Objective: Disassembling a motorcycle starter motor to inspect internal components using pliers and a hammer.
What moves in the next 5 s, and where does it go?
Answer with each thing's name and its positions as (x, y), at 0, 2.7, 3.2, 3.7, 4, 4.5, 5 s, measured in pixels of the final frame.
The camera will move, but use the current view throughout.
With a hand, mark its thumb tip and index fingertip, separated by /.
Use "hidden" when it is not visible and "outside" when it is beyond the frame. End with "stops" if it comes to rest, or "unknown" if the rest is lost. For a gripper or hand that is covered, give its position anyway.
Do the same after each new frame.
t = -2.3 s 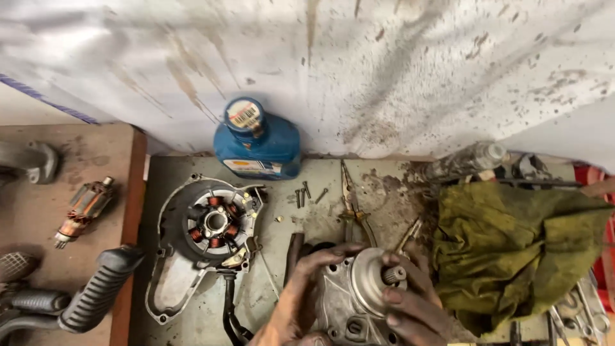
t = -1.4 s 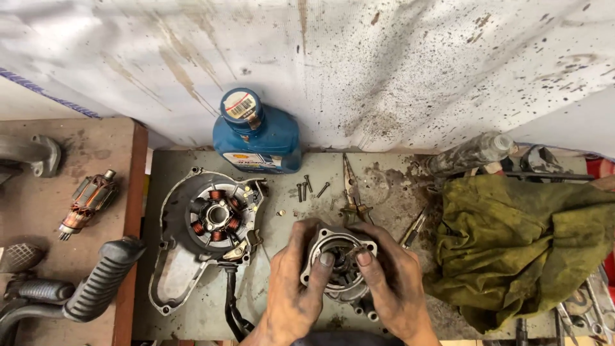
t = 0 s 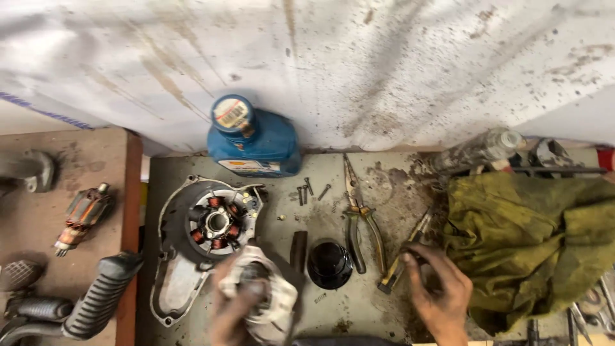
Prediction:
starter motor housing: (259, 293) hidden (288, 280) (373, 315) (365, 311) (363, 254) (362, 267)
olive green rag: (524, 245) (524, 245) (524, 245) (524, 245) (524, 245) (524, 245) outside
right hand: (412, 260)/(415, 249) (508, 257)/(518, 247) (368, 282)/(372, 259) (397, 277)/(402, 247) (416, 286)/(424, 257) (547, 282)/(565, 262) (593, 235)/outside

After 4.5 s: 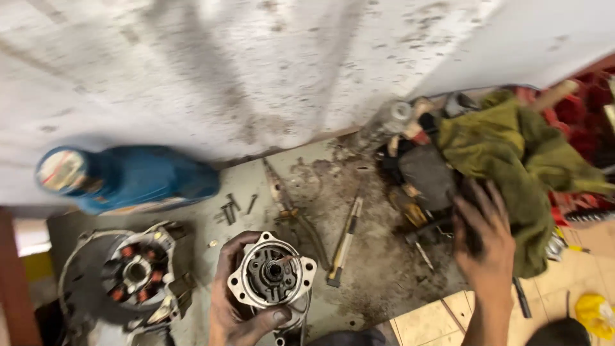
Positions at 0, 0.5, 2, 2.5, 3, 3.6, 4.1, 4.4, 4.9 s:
starter motor housing: (273, 276) (287, 282) hidden (258, 291) (327, 276) (347, 277) (336, 277) (336, 281) (322, 283)
olive green rag: (504, 168) (512, 135) (519, 152) (519, 152) (519, 152) (519, 152) (525, 171) (529, 162) (535, 151)
Y-shaped socket wrench: (440, 224) (440, 224) (405, 203) (331, 198) stops
rubber mallet with wooden handle: (429, 176) (429, 176) (429, 176) (429, 176) (429, 176) (429, 176) (408, 168) (404, 168) (404, 161)
claw hammer with red and black handle: (419, 136) (419, 136) (419, 136) (419, 136) (419, 136) (419, 136) (424, 155) (428, 154) (441, 159)
long T-handle socket wrench: hidden (462, 206) (462, 206) (462, 206) (462, 206) (462, 206) (477, 197) (497, 204) (559, 186)
long T-handle socket wrench: (520, 293) (520, 293) (520, 293) (520, 293) (520, 293) (520, 293) (530, 263) (529, 272) hidden
left hand: (288, 311)/(259, 237) (304, 308)/(270, 247) unknown
right hand: (454, 220)/(460, 197) (477, 160)/(498, 143) (427, 228)/(427, 218) (353, 219)/(353, 209) (387, 221)/(394, 210) (438, 203)/(453, 188) (453, 208)/(487, 186) (470, 201)/(526, 182) (528, 219)/outside

